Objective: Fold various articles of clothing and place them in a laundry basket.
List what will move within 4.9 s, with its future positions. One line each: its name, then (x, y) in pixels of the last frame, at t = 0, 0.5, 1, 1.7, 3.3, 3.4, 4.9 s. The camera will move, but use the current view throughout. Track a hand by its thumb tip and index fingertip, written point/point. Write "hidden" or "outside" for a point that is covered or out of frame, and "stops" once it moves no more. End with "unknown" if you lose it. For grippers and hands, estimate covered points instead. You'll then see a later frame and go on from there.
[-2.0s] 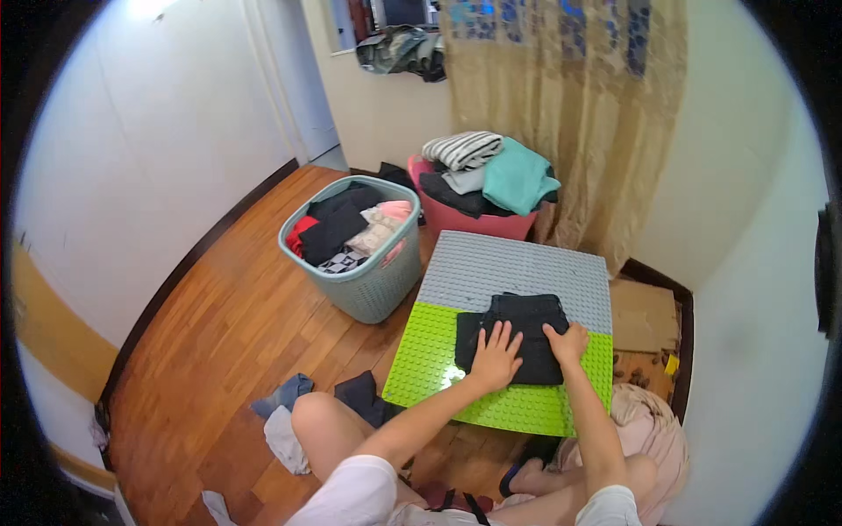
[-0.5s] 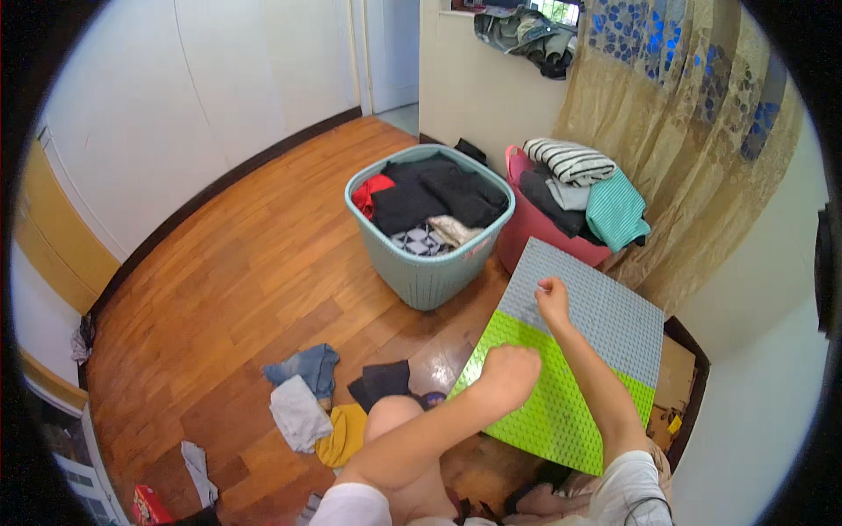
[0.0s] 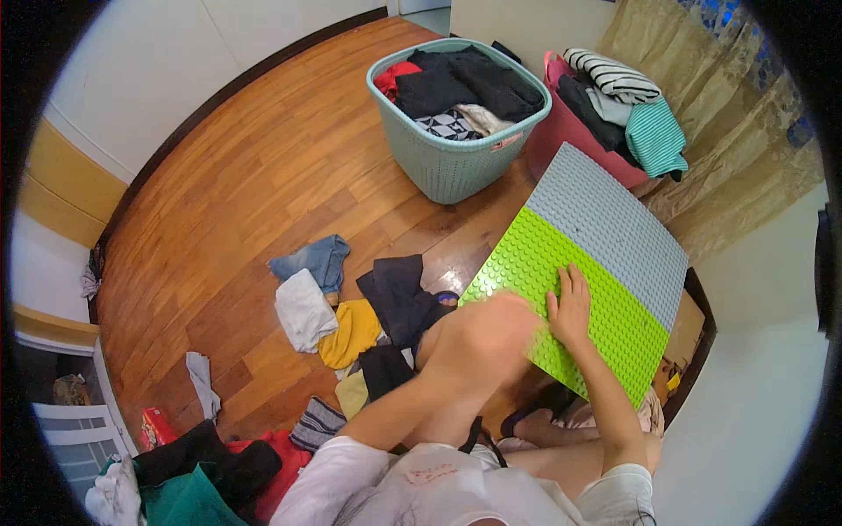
dark navy pants: (400, 299) (398, 297) (439, 218) (648, 276) (589, 305) (588, 307) (728, 217)
left hand: (527, 332)/(530, 328) (398, 318)/(387, 319) (419, 215)/(431, 206) (640, 251)/(651, 234) (560, 268)/(580, 237) (559, 265)/(579, 236) unknown
right hand: (550, 296)/(564, 271) (552, 295)/(565, 271) (532, 297)/(563, 253) (709, 302)/(696, 277) (636, 322)/(629, 303) (643, 320)/(634, 303) unknown

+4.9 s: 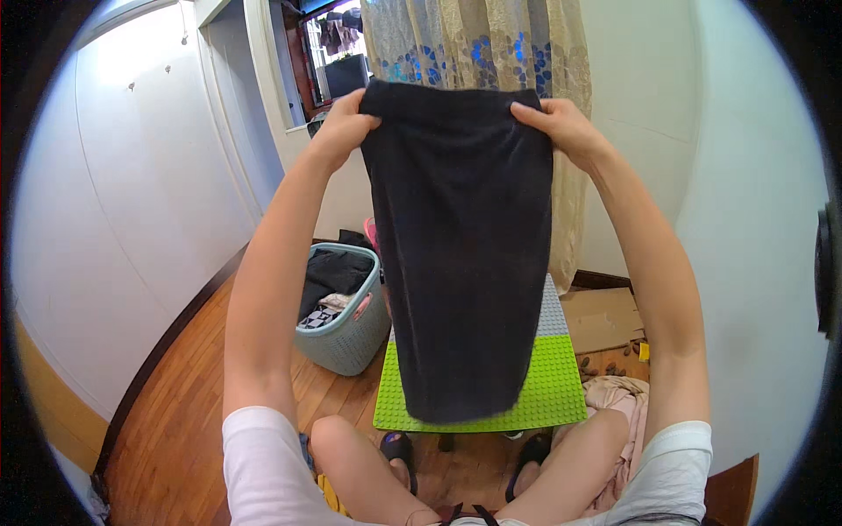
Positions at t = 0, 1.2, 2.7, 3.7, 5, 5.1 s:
dark navy pants: (460, 243) (477, 336) (477, 391) (469, 385) (444, 380) (428, 383)
left hand: (383, 123)/(392, 103) (431, 322)/(431, 307) (424, 398)/(425, 393) (495, 394)/(482, 371) (434, 395)/(450, 380) (429, 388)/(445, 372)
right hand: (512, 111)/(514, 125) (527, 310)/(529, 303) (533, 387)/(533, 382) (536, 382)/(549, 375) (416, 388)/(422, 372) (448, 373)/(461, 354)

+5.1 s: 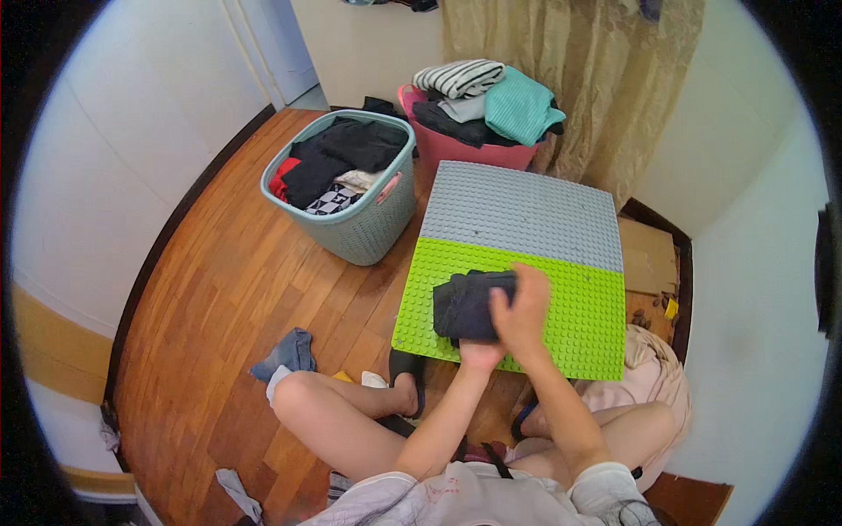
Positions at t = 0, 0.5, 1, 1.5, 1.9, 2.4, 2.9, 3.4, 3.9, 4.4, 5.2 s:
dark navy pants: (474, 306) (492, 319) (449, 277) (337, 176) (348, 180) (336, 184) stops
yellow bear-print shirt: (343, 377) (343, 377) (343, 377) (343, 377) (343, 377) (343, 377) (343, 377) (322, 395) (303, 352) (508, 277) (554, 284)
left hand: (468, 305)/(489, 288) (475, 313)/(495, 307) (422, 280)/(417, 268) (331, 185)/(312, 190) (333, 194)/(328, 198) (342, 221)/(338, 210) (374, 429)/(363, 431) (362, 405)/(351, 412) (299, 335)/(300, 339) (459, 172)/(455, 170) (582, 183)/(566, 202)
right hand: (497, 294)/(517, 273) (525, 312)/(525, 301) (496, 301)/(504, 279) (479, 329)/(487, 308) (480, 327)/(489, 305) (480, 328)/(488, 306) (482, 322)/(487, 301) (486, 322)/(492, 300) (483, 312)/(488, 287) (529, 178)/(534, 150) (660, 186)/(657, 200)

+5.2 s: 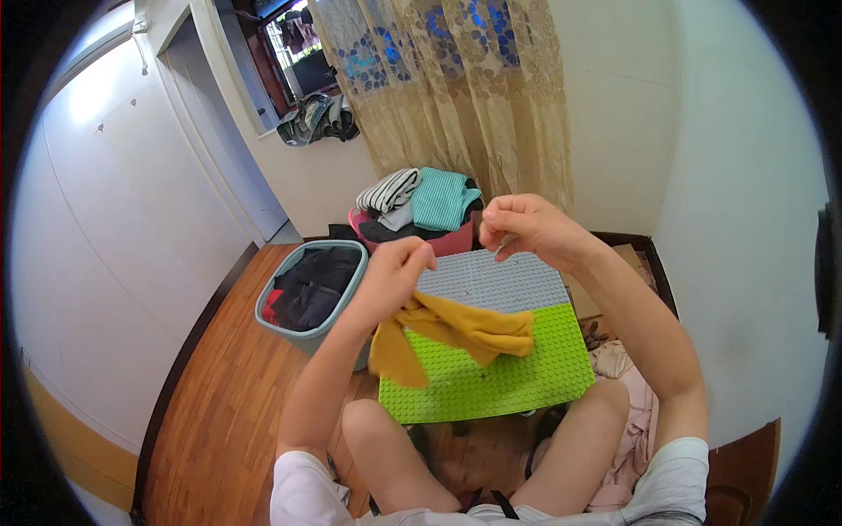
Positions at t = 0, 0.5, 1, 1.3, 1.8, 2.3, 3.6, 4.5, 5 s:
yellow bear-print shirt: (454, 329) (428, 346) (471, 319) (460, 359) (455, 348) (457, 303) (479, 330) (481, 332) (487, 338)
left hand: (431, 250)/(431, 267) (404, 230)/(416, 250) (402, 278)/(398, 281) (474, 318)/(472, 307) (452, 307)/(460, 305) (367, 243)/(368, 254) (408, 292)/(400, 283) (406, 386)/(402, 388) (430, 383)/(423, 371)
right hand: (480, 223)/(487, 233) (495, 365)/(482, 342) (508, 270)/(509, 267) (475, 298)/(478, 289) (476, 313)/(479, 305) (537, 213)/(538, 212) (524, 273)/(526, 259) (563, 377)/(570, 369) (582, 312)/(583, 325)

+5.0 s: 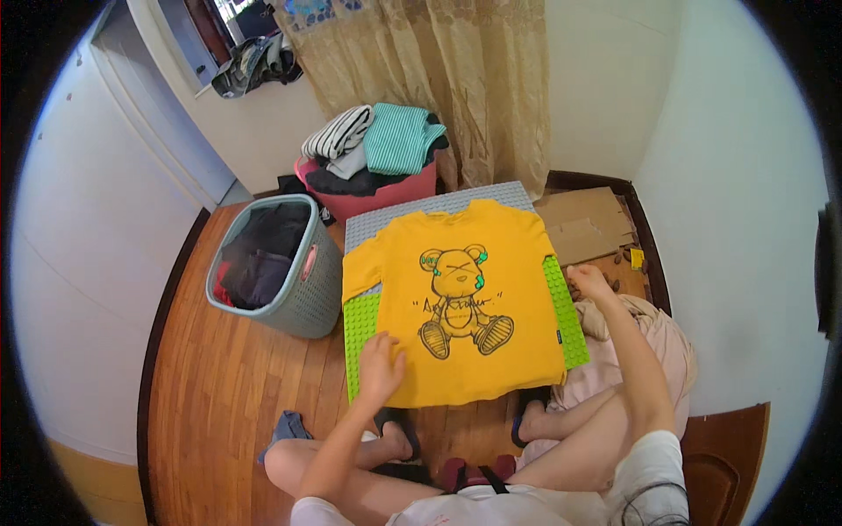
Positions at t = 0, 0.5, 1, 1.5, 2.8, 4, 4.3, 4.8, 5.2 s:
yellow bear-print shirt: (463, 302) (462, 305) (450, 307) (454, 304) (457, 305) (456, 308) (450, 266) (454, 258) (454, 256)
left hand: (402, 359)/(394, 345) (485, 313)/(472, 289) (490, 315)/(477, 291) (365, 293)/(354, 292) (437, 281)/(430, 259) (378, 405)/(395, 386) (356, 270)/(359, 265) (416, 272)/(407, 253) (382, 301)/(375, 290)
right hand: (567, 269)/(568, 283) (566, 244)/(555, 245) (486, 254)/(486, 244) (485, 275)/(492, 249) (482, 279)/(491, 255) (562, 369)/(548, 362) (548, 232)/(543, 235) (519, 246)/(529, 231) (528, 288)/(526, 271)

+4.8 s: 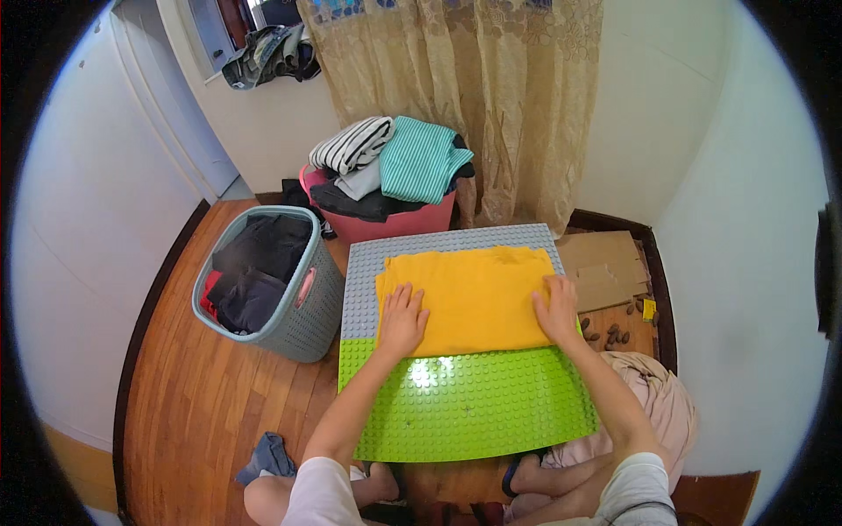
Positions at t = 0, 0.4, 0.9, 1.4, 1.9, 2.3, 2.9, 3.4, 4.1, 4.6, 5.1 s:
yellow bear-print shirt: (470, 301) (470, 300) (471, 336) (469, 333) (432, 339) (424, 337) (438, 352) (454, 360) (351, 319) (251, 261) (251, 261)
left hand: (425, 311)/(417, 288) (384, 339)/(378, 326) (382, 381)/(375, 371) (508, 407)/(491, 374) (497, 416)/(487, 396) (472, 414)/(470, 402) (450, 375)/(441, 362) (459, 373)/(444, 357) (337, 338)/(361, 325) (226, 302)/(225, 302) (339, 493)/(330, 498)
right hand: (541, 294)/(554, 278) (546, 342)/(547, 324) (562, 362)/(561, 353) (553, 335)/(556, 332) (391, 359)/(394, 339) (456, 331)/(472, 314) (490, 348)/(495, 346) (494, 363)/(502, 363) (344, 283)/(345, 270) (321, 252)/(320, 252) (445, 358)/(434, 346)

